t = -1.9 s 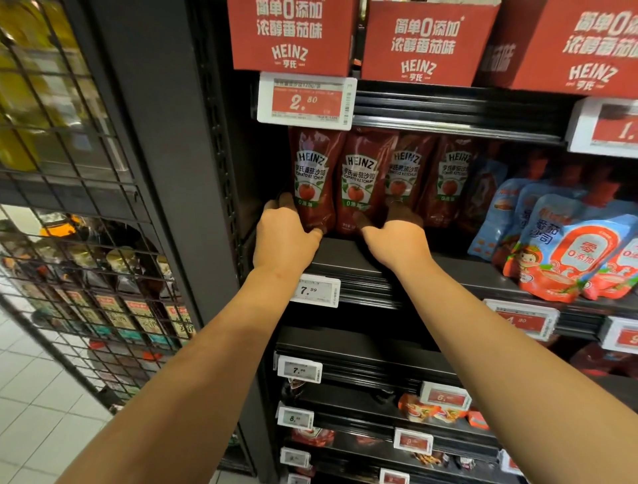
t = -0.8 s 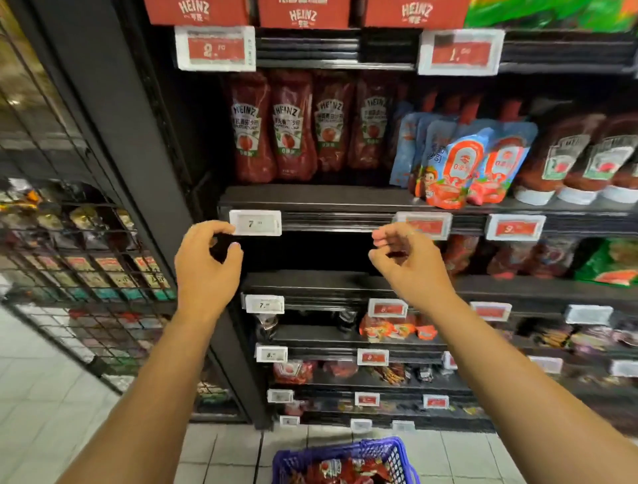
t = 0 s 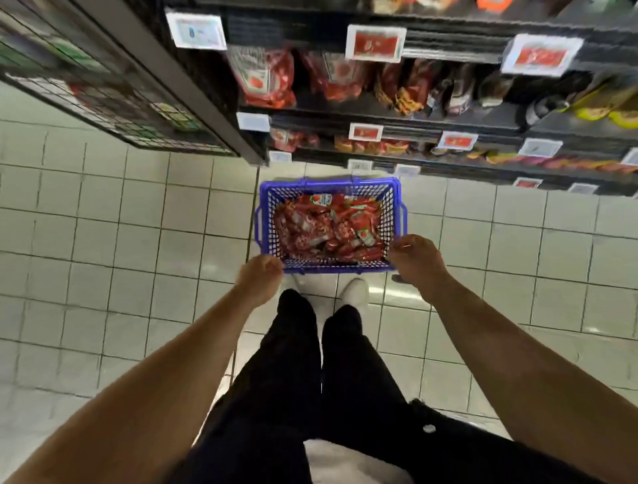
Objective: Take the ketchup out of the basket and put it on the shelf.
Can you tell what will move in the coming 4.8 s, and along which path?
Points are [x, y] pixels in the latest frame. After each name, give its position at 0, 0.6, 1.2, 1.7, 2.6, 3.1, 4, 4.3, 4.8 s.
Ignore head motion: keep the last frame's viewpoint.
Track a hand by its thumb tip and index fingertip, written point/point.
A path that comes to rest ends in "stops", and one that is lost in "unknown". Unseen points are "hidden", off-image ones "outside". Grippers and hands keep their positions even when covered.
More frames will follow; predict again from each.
red Heinz ketchup pouch: [319, 202] [319, 202] [324, 203] [327, 210] [264, 172] outside hidden hidden hidden
red Heinz ketchup pouch: [357, 226] [357, 226] [358, 220] [368, 225] [391, 155] outside hidden hidden hidden
left hand: [280, 269]/[281, 273] [317, 234]/[311, 234] [310, 195]/[299, 194] [323, 217]/[319, 217] [286, 214]/[291, 184] outside unknown
right hand: [388, 251]/[389, 253] [354, 238]/[362, 233] [346, 224]/[362, 216] [366, 230]/[372, 227] [373, 245]/[358, 197] outside unknown

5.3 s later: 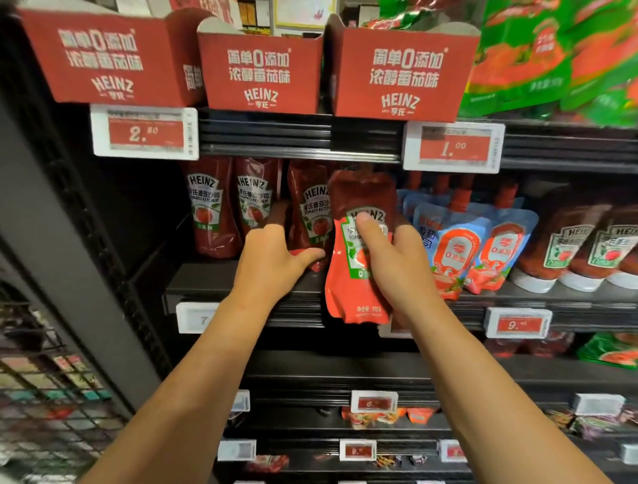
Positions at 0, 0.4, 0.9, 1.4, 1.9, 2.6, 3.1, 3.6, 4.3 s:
red Heinz ketchup pouch: [313, 212] [305, 206] [296, 206] [301, 209] [311, 204] [312, 202] [312, 201] [308, 205] [308, 205]
red Heinz ketchup pouch: [360, 247] [346, 222] [337, 211] [348, 205] [358, 197] [355, 193] [357, 196] [353, 203] [353, 203]
red Heinz ketchup pouch: [208, 207] [208, 207] [208, 207] [208, 207] [208, 207] [212, 195] [224, 193] [223, 201] [223, 201]
left hand: [322, 248]/[287, 238] [310, 246]/[281, 232] [291, 247]/[274, 245] [274, 241]/[270, 230] [281, 233]/[265, 235] [277, 231]/[190, 189] [239, 239]/[194, 209] [200, 310]/[191, 294] outside
right hand: [362, 214]/[363, 240] [347, 210]/[357, 229] [303, 237]/[345, 216] [334, 246]/[345, 235] [324, 245]/[346, 233] [292, 239]/[353, 197] [311, 241]/[343, 248] [352, 352]/[357, 325] outside

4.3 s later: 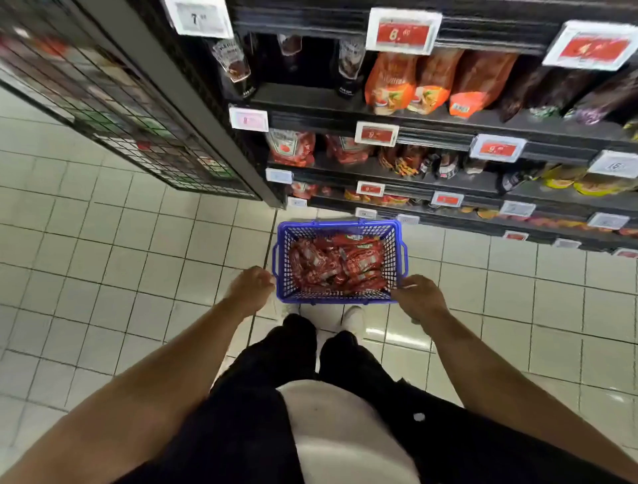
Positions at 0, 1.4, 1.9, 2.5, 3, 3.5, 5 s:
red Heinz ketchup pouch: hidden [310, 258] [308, 237] [317, 147] [208, 6] outside hidden
red Heinz ketchup pouch: hidden [352, 264] [348, 251] [408, 156] outside hidden hidden
left hand: [273, 282]/[273, 283] [315, 255]/[317, 255] [310, 262]/[322, 240] [305, 174]/[315, 154] [251, 64]/[269, 29] outside unknown
right hand: [390, 287]/[396, 293] [353, 256]/[349, 256] [341, 256]/[341, 251] [383, 144]/[376, 142] outside unknown

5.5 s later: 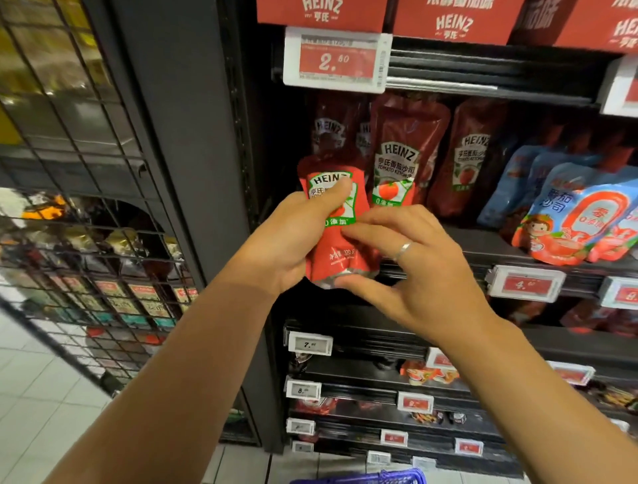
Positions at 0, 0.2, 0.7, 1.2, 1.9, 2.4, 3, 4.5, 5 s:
red Heinz ketchup pouch: [336, 215] [326, 222] [314, 178] [326, 163] [312, 164] stops
red Heinz ketchup pouch: [401, 160] [401, 160] [401, 160] [397, 165] [380, 165] [372, 163] [368, 158] stops
left hand: [348, 186]/[361, 209] [355, 204]/[340, 208] [331, 176]/[313, 155] [336, 172]/[303, 137] [325, 201]/[297, 181] [332, 207]/[299, 176] [315, 230]/[307, 197] outside unknown
right hand: [338, 278]/[348, 225] [344, 275]/[349, 230] [400, 216]/[415, 194] [397, 185]/[414, 199] [367, 201]/[394, 208] [357, 216]/[398, 216] [408, 231]/[415, 218] outside unknown

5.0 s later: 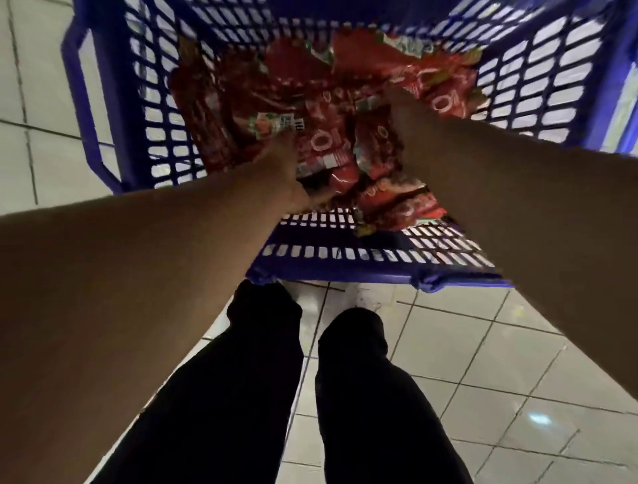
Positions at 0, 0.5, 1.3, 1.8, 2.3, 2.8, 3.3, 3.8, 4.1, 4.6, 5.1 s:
red Heinz ketchup pouch: [467, 149] [421, 158] hidden hidden hidden hidden hidden hidden hidden hidden hidden

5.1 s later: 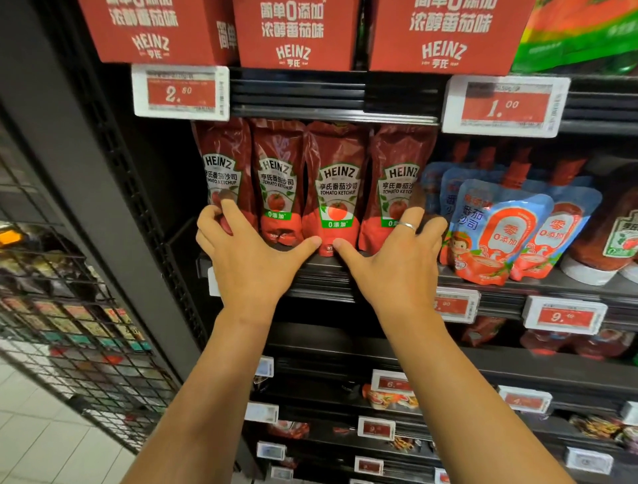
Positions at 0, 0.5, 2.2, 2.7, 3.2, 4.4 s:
left hand: [320, 236]/[233, 200] [298, 236]/[237, 209] outside unknown
right hand: [336, 241]/[403, 215] [331, 242]/[403, 219] outside unknown

